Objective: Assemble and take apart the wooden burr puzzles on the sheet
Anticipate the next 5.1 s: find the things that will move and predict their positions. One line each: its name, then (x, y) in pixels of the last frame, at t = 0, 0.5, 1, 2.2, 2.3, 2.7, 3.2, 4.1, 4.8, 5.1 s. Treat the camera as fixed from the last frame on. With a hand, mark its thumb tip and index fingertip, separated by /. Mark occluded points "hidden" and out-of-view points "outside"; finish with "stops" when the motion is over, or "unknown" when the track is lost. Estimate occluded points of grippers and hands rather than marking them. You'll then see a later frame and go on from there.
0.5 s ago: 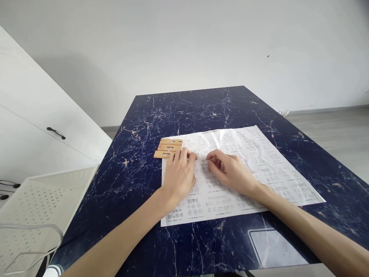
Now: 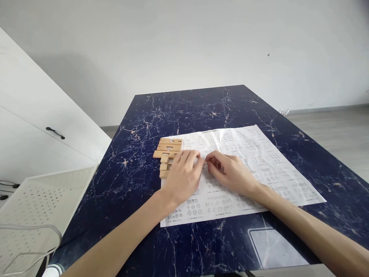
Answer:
left hand: (195, 166)/(203, 165) (208, 171)/(209, 171) (208, 170)/(209, 171) (209, 173)/(208, 172) (209, 173)/(209, 172) (207, 172)/(207, 171) (203, 169)/(202, 169) (199, 161)/(200, 162) (204, 162)/(186, 143) (204, 163)/(187, 145)

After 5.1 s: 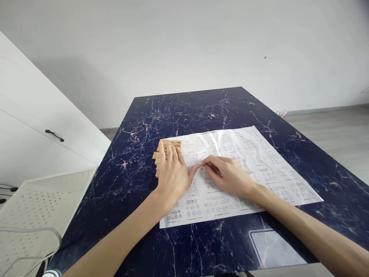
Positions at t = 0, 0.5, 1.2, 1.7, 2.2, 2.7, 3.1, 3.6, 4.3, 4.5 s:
slotted wooden slat marked 2: (161, 155) (162, 155) (166, 156) (178, 156) (186, 157) (186, 157) (186, 158) (182, 157) (185, 159) (186, 159)
slotted wooden slat marked 3: (171, 143) (172, 140) (172, 140) (172, 140) (173, 140) (173, 140) (177, 140) (185, 144) (187, 144) (189, 145)
slotted wooden slat with side notch: (169, 149) (182, 149) (182, 149) (182, 148) (185, 149) (187, 151) (188, 150) (185, 151) (189, 153) (191, 155)
left hand: (203, 164)/(186, 147) (203, 165)/(191, 146) (200, 168)/(185, 150) (204, 170)/(198, 152) (203, 166)/(184, 139) (204, 168)/(185, 138) (205, 169)/(187, 140) (206, 172)/(195, 149) (212, 177)/(194, 148) (214, 180)/(197, 151)

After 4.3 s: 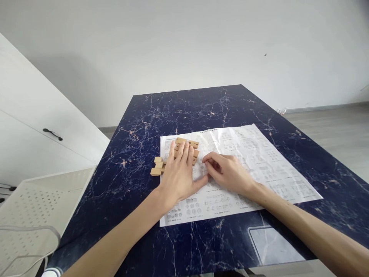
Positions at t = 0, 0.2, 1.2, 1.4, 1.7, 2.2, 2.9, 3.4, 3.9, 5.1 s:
slotted wooden slat marked 2: (184, 157) (186, 157) (192, 161) (193, 162) (197, 163) (198, 164) (198, 164) (202, 159) (201, 155) (201, 152)
slotted wooden slat marked 3: (187, 142) (188, 143) (190, 143) (195, 145) (200, 148) (203, 150) (205, 151) (206, 150) (211, 143) (212, 151)
slotted wooden slat with side notch: (188, 152) (190, 153) (197, 156) (198, 157) (203, 159) (212, 166) (211, 161) (216, 165) stops
left hand: (211, 175)/(194, 146) (213, 178)/(196, 149) (207, 168)/(194, 143) (210, 171)/(197, 145) (216, 177)/(201, 148) (222, 187)/(212, 153) (210, 170)/(195, 145) (215, 169)/(199, 138) (216, 168)/(194, 137) (213, 168)/(197, 138)
right hand: (208, 164)/(204, 165) (208, 164)/(204, 165) (210, 159)/(206, 160) (209, 159)/(206, 160) (212, 156)/(208, 157) (214, 153)/(211, 154) (211, 153)/(212, 150) (213, 151)/(217, 156) (220, 138)/(220, 151) (217, 141)/(213, 153)

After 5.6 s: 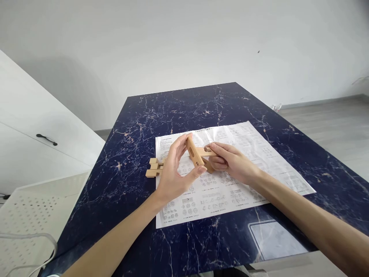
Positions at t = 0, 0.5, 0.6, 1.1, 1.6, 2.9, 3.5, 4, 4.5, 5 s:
slotted wooden slat marked 2: (195, 153) (195, 154) (195, 154) (197, 155) (197, 156) (199, 158) (200, 158) (201, 159) (202, 155) (202, 155)
slotted wooden slat marked 3: (205, 152) (206, 153) (205, 153) (205, 152) (205, 153) (205, 155) (204, 157) (201, 159) (201, 153) (200, 155)
left hand: (207, 170)/(192, 135) (207, 171)/(192, 134) (208, 171)/(192, 134) (211, 176)/(194, 136) (211, 176)/(194, 138) (212, 176)/(197, 138) (213, 177)/(199, 138) (215, 179)/(201, 140) (199, 156)/(196, 141) (204, 159)/(202, 164)

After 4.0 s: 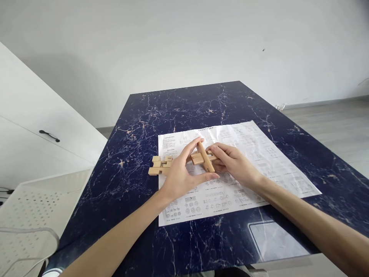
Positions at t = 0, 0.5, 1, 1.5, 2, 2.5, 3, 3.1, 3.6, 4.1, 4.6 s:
slotted wooden slat marked 2: (205, 158) (206, 153) (205, 153) (205, 154) (198, 155) (190, 152) (192, 152) (193, 152) (193, 154) stops
slotted wooden slat marked 3: (205, 158) (204, 151) (204, 153) (204, 154) (207, 153) (198, 157) (197, 161) (197, 162) (198, 164) (197, 164) (197, 168)
slotted wooden slat with side notch: (213, 165) (213, 165) (213, 165) (213, 165) (213, 165) (213, 163) (212, 155) (215, 152) (216, 147) (213, 142) (209, 148)
left hand: (219, 177)/(205, 138) (203, 155)/(200, 139) (208, 158)/(205, 162) (210, 159)/(206, 161) (195, 147)/(200, 158) (186, 143)/(191, 156) (188, 143)/(192, 159) (189, 143)/(193, 160) stops
right hand: (209, 145)/(207, 158) (216, 143)/(210, 150) (216, 146)/(209, 150) (216, 147)/(209, 150) (221, 141)/(209, 151) (202, 163)/(207, 162) (205, 155)/(208, 160) (207, 150)/(210, 157) (213, 142)/(217, 152) (214, 145)/(216, 153) (217, 147)/(210, 149)

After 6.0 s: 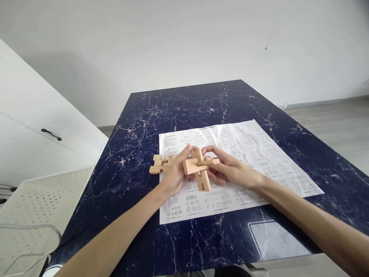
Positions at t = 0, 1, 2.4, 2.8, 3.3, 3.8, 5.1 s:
slotted wooden slat marked 2: (201, 163) (204, 160) (213, 145) (218, 137) (215, 138) (220, 134) (251, 124)
slotted wooden slat marked 3: (201, 172) (213, 168) (218, 146) (222, 138) (219, 141) (222, 137) (254, 128)
slotted wooden slat with side notch: (200, 165) (203, 162) (208, 143) (214, 133) (210, 137) (214, 131) (257, 119)
left hand: (195, 143)/(198, 160) (200, 152)/(195, 162) (202, 149)/(201, 153) (211, 159)/(213, 158) (211, 161)/(211, 160) (211, 163)/(212, 161) (213, 165)/(215, 165)
right hand: (206, 159)/(202, 158) (207, 153)/(206, 160) (219, 139)/(231, 152) (223, 137)/(232, 143) (219, 139)/(230, 148) (225, 133)/(234, 142) (249, 119)/(250, 124)

